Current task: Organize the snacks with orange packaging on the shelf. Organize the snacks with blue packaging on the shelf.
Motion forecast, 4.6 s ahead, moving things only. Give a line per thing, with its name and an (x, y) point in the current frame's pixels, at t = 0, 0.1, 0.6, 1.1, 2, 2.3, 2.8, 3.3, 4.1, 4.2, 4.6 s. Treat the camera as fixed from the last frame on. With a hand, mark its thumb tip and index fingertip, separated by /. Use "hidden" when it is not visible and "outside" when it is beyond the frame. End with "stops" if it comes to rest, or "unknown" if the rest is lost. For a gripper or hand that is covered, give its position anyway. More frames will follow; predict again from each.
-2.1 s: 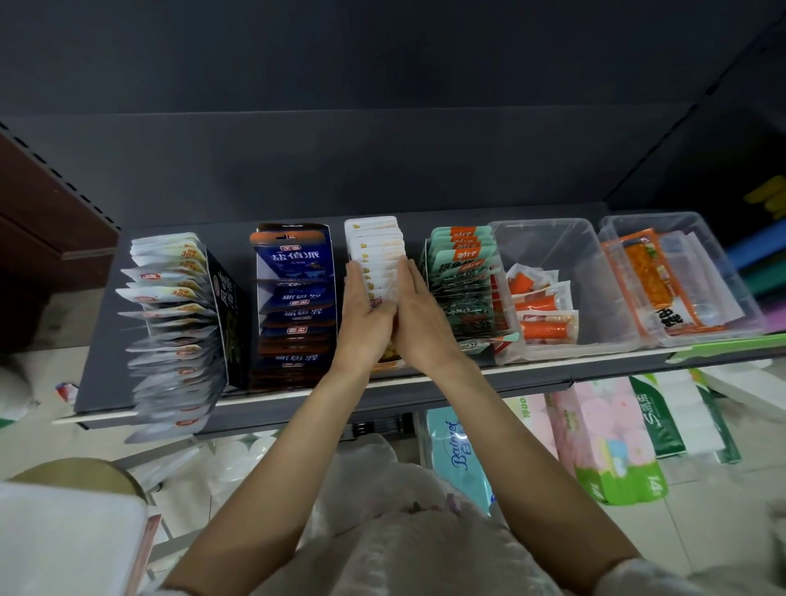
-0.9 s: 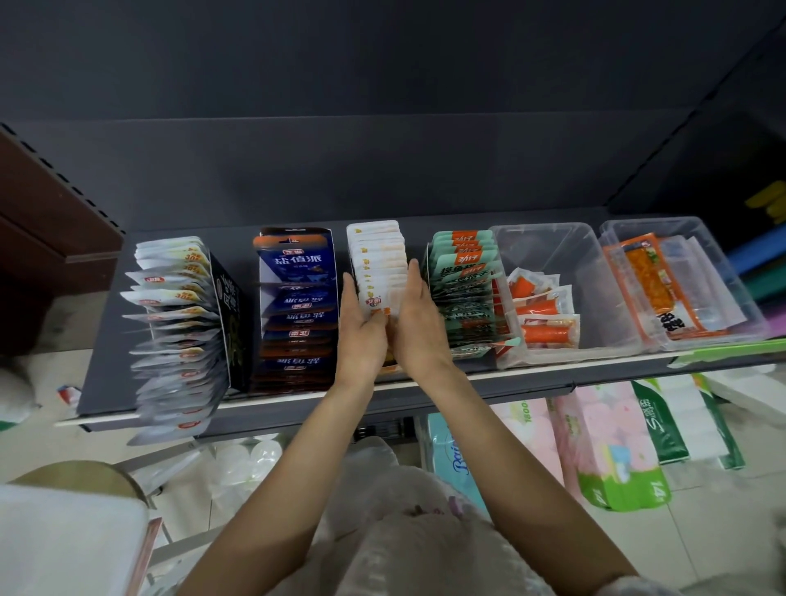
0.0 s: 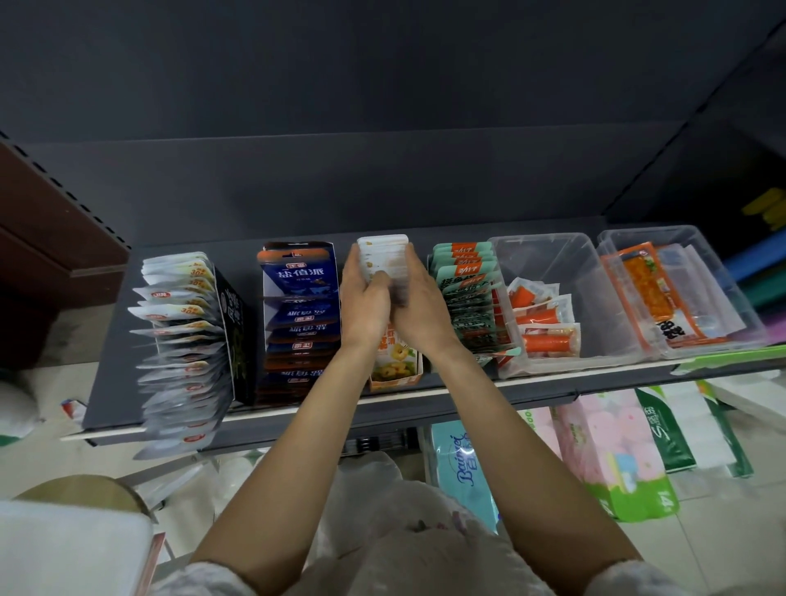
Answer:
row of white-and-orange snack packets: (387, 285) (390, 285) (393, 286) (391, 301) stops
left hand: (388, 280)/(367, 241) (391, 277)/(373, 244) (392, 281)/(363, 241) (384, 320)/(391, 275) (295, 350)/(288, 315) (282, 311)/(288, 305) (289, 364)/(281, 326) (282, 337)/(282, 330) (296, 401)/(321, 337) (302, 360)/(325, 324) (301, 307)/(317, 273)
right hand: (381, 297)/(396, 247) (379, 292)/(398, 245) (393, 293)/(417, 243) (413, 296)/(413, 243) (325, 285)/(301, 254) (323, 286)/(306, 272) (324, 273)/(312, 244) (324, 268)/(310, 246) (311, 267)/(304, 258) (313, 267)/(305, 258) (327, 263)/(307, 253)

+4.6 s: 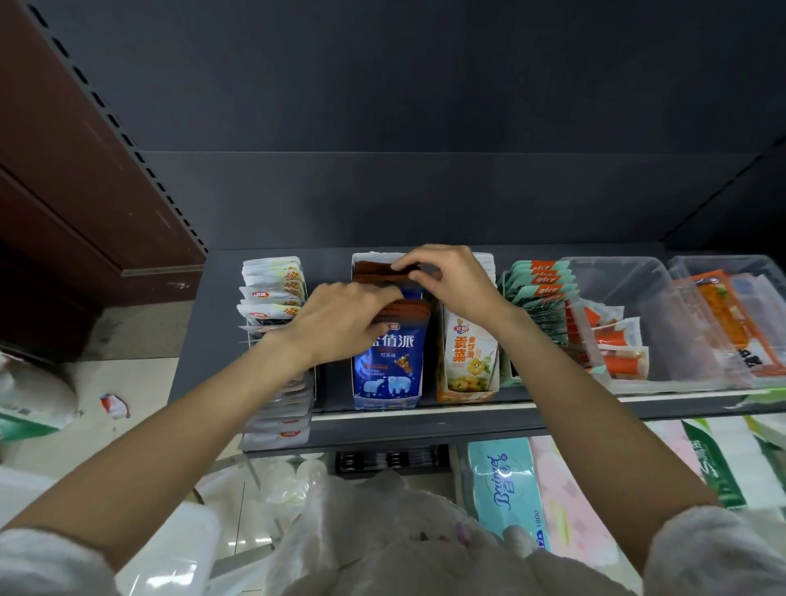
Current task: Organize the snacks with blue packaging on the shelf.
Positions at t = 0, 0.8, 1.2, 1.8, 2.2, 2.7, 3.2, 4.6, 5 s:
left hand: (392, 314)/(407, 282) (363, 289)/(341, 258) (373, 291)/(348, 251) (370, 293)/(357, 263) (370, 286)/(367, 275) (372, 290)/(374, 267) (371, 289)/(350, 246) (371, 303)/(377, 279) (373, 274)/(375, 268)
right hand: (413, 273)/(395, 263) (373, 332)/(409, 264) (390, 299)/(399, 253) (411, 256)/(402, 245) (396, 248)/(396, 246) (423, 251)/(413, 223) (403, 309)/(412, 257) (411, 308)/(411, 298) (413, 304)/(408, 287)

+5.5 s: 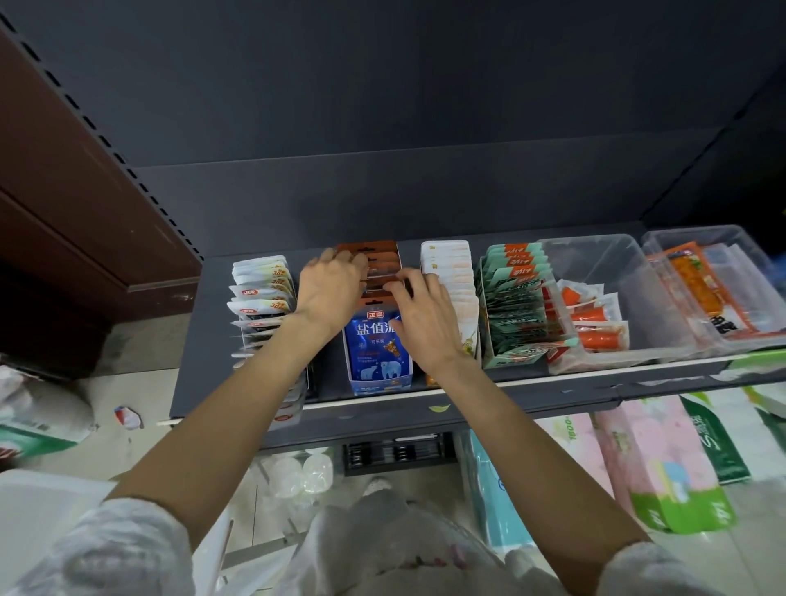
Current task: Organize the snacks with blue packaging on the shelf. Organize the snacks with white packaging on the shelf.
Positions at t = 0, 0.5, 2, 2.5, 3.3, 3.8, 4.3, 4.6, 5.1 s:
left hand: (361, 270)/(359, 261) (356, 277)/(364, 272) (220, 338)/(220, 315) (234, 317)/(237, 294) (242, 298)/(243, 278) (249, 281)/(249, 266) (247, 264)/(251, 261) (229, 258)/(241, 247) (241, 290)/(233, 267)
right hand: (399, 324)/(394, 290) (395, 312)/(391, 291) (284, 353)/(309, 315) (255, 338)/(280, 292) (256, 322)/(242, 285) (261, 322)/(248, 288) (263, 304)/(248, 271) (258, 309)/(244, 263) (267, 319)/(286, 281)

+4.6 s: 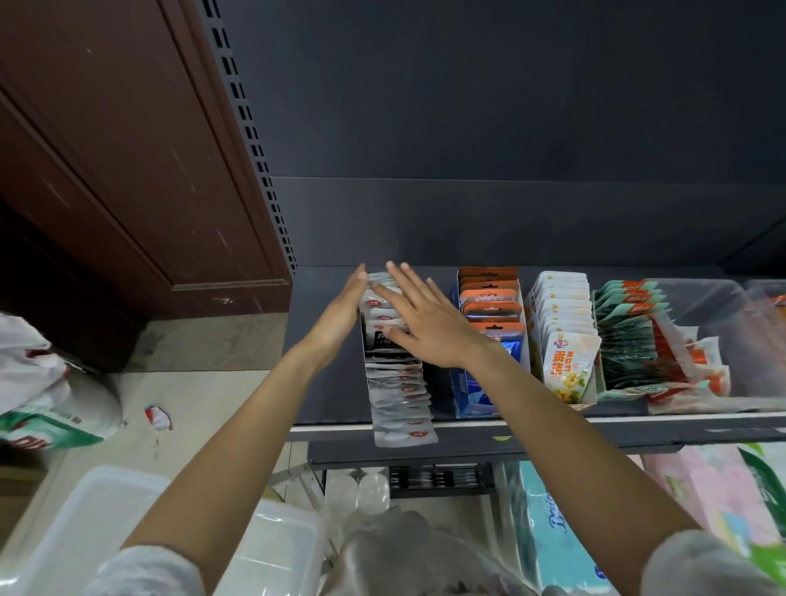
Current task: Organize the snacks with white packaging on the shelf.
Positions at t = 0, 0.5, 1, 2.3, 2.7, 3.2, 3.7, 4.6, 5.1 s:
row of white-and-black snack packets: (395, 354) (398, 353) (394, 353) (392, 348) (394, 348) (397, 345) (397, 344) (399, 341) (401, 339)
left hand: (369, 272)/(366, 261) (385, 305)/(368, 281) (374, 283)/(349, 263) (397, 359)/(372, 326) (372, 406)/(362, 379) (394, 377)/(349, 350) (396, 370)/(367, 322) (404, 346)/(371, 314) (391, 326)/(366, 292)
right hand: (385, 324)/(375, 278) (390, 334)/(405, 298) (392, 314)/(405, 287) (397, 362)/(409, 326) (394, 368)/(413, 318) (430, 336)/(427, 322) (388, 367)/(419, 315) (411, 374)/(428, 319) (398, 322)/(417, 289)

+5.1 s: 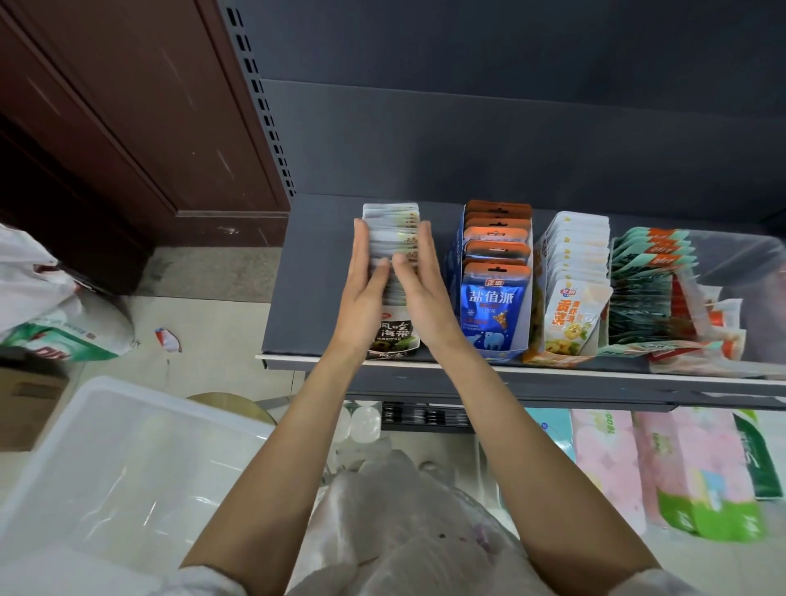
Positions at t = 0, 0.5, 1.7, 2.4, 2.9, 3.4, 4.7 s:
left hand: (384, 259)/(359, 221) (378, 242)/(364, 210) (388, 222)/(371, 206) (393, 260)/(368, 228) (361, 265)/(353, 230) (386, 295)/(369, 255) (391, 270)/(374, 224)
right hand: (391, 256)/(416, 222) (391, 256)/(420, 221) (379, 302)/(417, 250) (380, 290)/(412, 244) (385, 327)/(433, 253) (402, 303)/(422, 259) (389, 233)/(374, 207)

